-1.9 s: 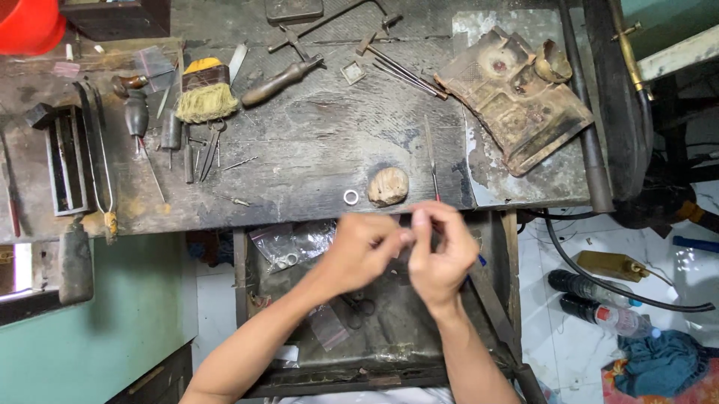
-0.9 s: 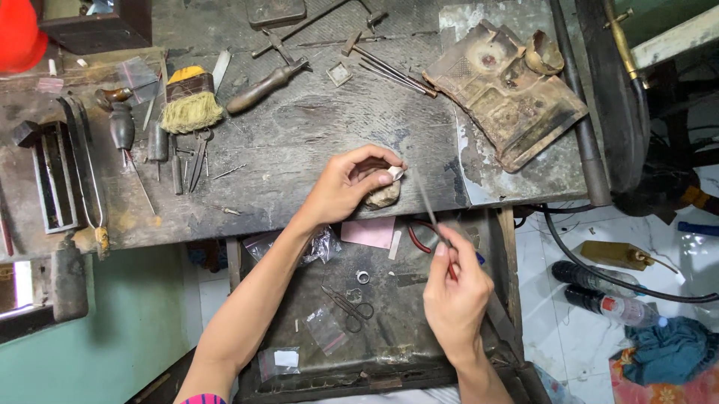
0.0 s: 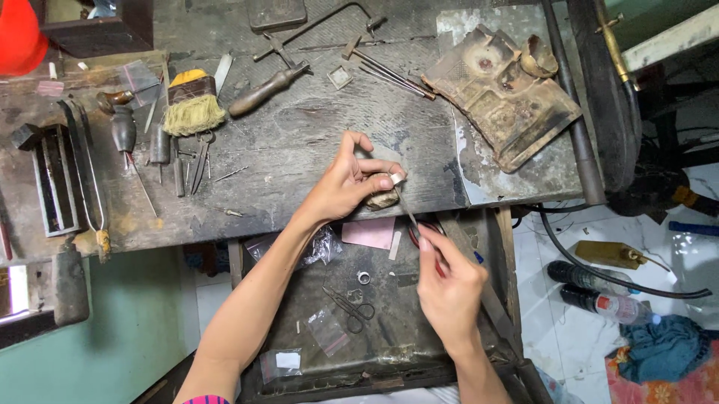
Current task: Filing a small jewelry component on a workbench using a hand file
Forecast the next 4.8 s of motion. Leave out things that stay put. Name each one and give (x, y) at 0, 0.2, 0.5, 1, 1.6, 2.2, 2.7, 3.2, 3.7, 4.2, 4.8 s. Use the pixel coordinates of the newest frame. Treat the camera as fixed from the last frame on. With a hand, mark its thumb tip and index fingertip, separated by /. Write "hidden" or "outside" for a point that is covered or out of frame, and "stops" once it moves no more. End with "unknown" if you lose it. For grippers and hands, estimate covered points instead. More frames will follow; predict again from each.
small red-handled needle file: (412, 222) (397, 178) (409, 206) (406, 192) (406, 201) (423, 227) (401, 182) (398, 179) (400, 178) (404, 194) (418, 230)
right hand: (428, 247)/(419, 233) (408, 198)/(398, 189) (420, 223)/(411, 216) (414, 207)/(406, 199) (417, 219)/(410, 206) (435, 253)/(434, 237) (408, 201)/(399, 191) (408, 204)/(400, 194) (408, 207)/(405, 189) (414, 219)/(409, 201) (428, 258)/(420, 243)

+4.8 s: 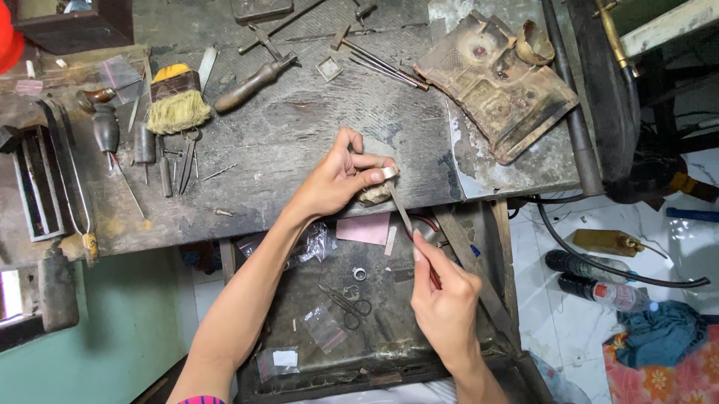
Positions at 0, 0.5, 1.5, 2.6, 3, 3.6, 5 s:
small red-handled needle file: (409, 228) (409, 229) (406, 218) (393, 184) (410, 218) (391, 178) (397, 194)
right hand: (421, 256)/(413, 241) (419, 255)/(412, 240) (413, 247)/(413, 228) (403, 203)/(395, 192) (420, 237)/(416, 222) (401, 201)/(395, 189) (407, 211)/(398, 202)

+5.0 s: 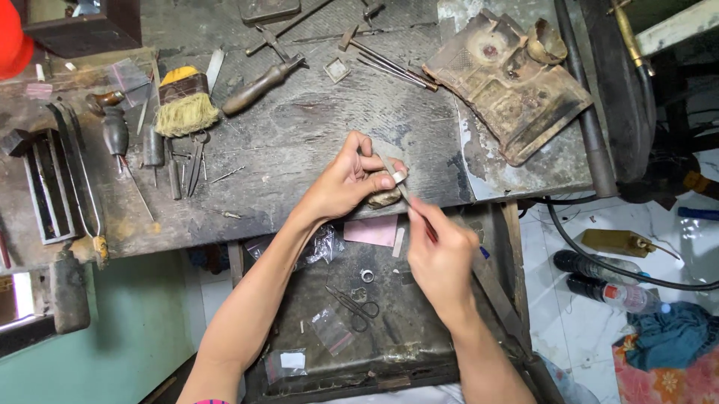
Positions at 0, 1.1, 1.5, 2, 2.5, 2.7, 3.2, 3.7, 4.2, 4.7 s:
small red-handled needle file: (406, 196) (405, 197) (399, 177) (403, 192) (408, 207) (417, 219) (408, 200) (404, 188) (399, 178) (403, 198)
right hand: (415, 213)/(407, 204) (412, 219)/(408, 203) (411, 204)/(401, 196) (413, 216)/(404, 208) (418, 232)/(414, 218) (424, 241)/(419, 229) (417, 221)/(414, 208) (415, 205)/(405, 195) (411, 201)/(402, 196) (418, 223)/(406, 210)

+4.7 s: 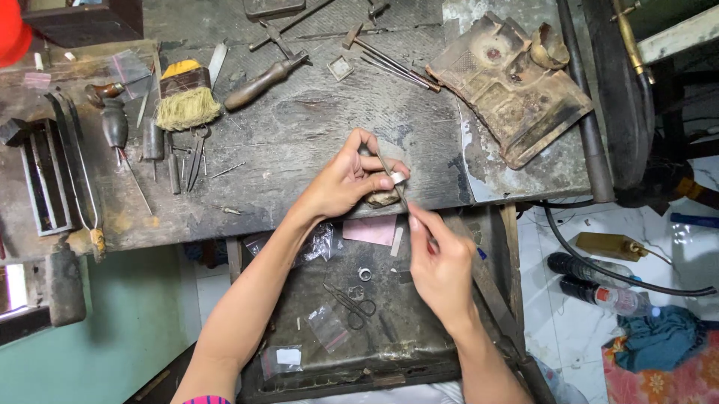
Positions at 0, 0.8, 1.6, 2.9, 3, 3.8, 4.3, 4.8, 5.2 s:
small red-handled needle file: (402, 199) (398, 181) (403, 192) (400, 181) (415, 215) (400, 179) (403, 181) (404, 186) (415, 208)
right hand: (416, 224)/(405, 210) (412, 204)/(402, 194) (417, 213)/(406, 203) (414, 207)/(403, 196) (424, 238)/(414, 222) (414, 209)/(402, 196) (411, 210)/(403, 193) (414, 205)/(402, 194) (422, 233)/(416, 216)

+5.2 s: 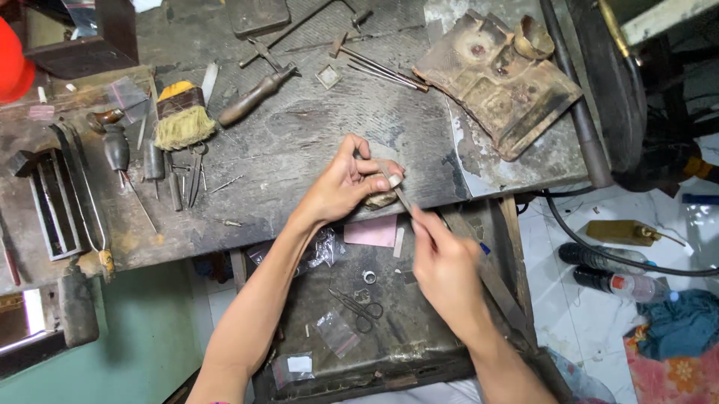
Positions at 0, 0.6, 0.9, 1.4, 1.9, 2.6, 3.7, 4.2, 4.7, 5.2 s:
silver ring: (394, 180) (393, 181) (393, 183) (393, 182) (393, 183) (356, 172) (381, 215) (381, 216) (382, 218) (369, 205)
small red-handled needle file: (408, 206) (395, 183) (418, 225) (415, 212) (400, 186) (410, 184) (399, 176) stops
left hand: (386, 183)/(364, 163) (389, 184)/(368, 161) (388, 185)/(369, 164) (390, 184)/(369, 164) (390, 185)/(369, 166) (349, 171)/(354, 158) (378, 222)/(381, 209) (391, 225)/(393, 220) (389, 225)/(383, 224) (375, 209)/(356, 203)
right hand: (417, 230)/(410, 214) (409, 206)/(397, 194) (434, 254)/(426, 244) (428, 234)/(419, 225) (415, 203)/(406, 193) (428, 203)/(427, 184) (392, 256)/(400, 223) (393, 251)/(404, 221) (396, 245)/(407, 221) (400, 238)/(409, 218)

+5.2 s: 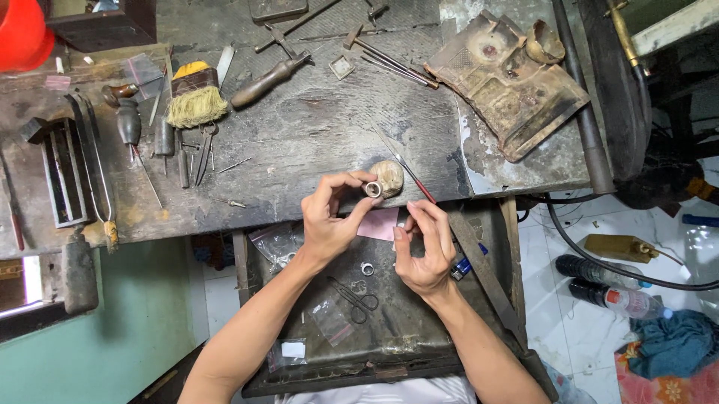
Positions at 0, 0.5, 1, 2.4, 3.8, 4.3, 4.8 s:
silver ring: (372, 190) (367, 183) (367, 183) (367, 183) (363, 177) stops
large flat file: (493, 290) (493, 290) (493, 290) (442, 286) (390, 214) (395, 268) (399, 230)
left hand: (377, 194)/(359, 187) (376, 193)/(361, 171) (410, 296)/(410, 266) (377, 190)/(370, 177) (361, 177)/(363, 168) stops
right hand: (399, 225)/(410, 206) (406, 223)/(418, 204) (448, 249)/(368, 252) (456, 345)/(460, 307) (383, 208)/(378, 186) (393, 269)/(387, 250) (396, 236)/(396, 216)

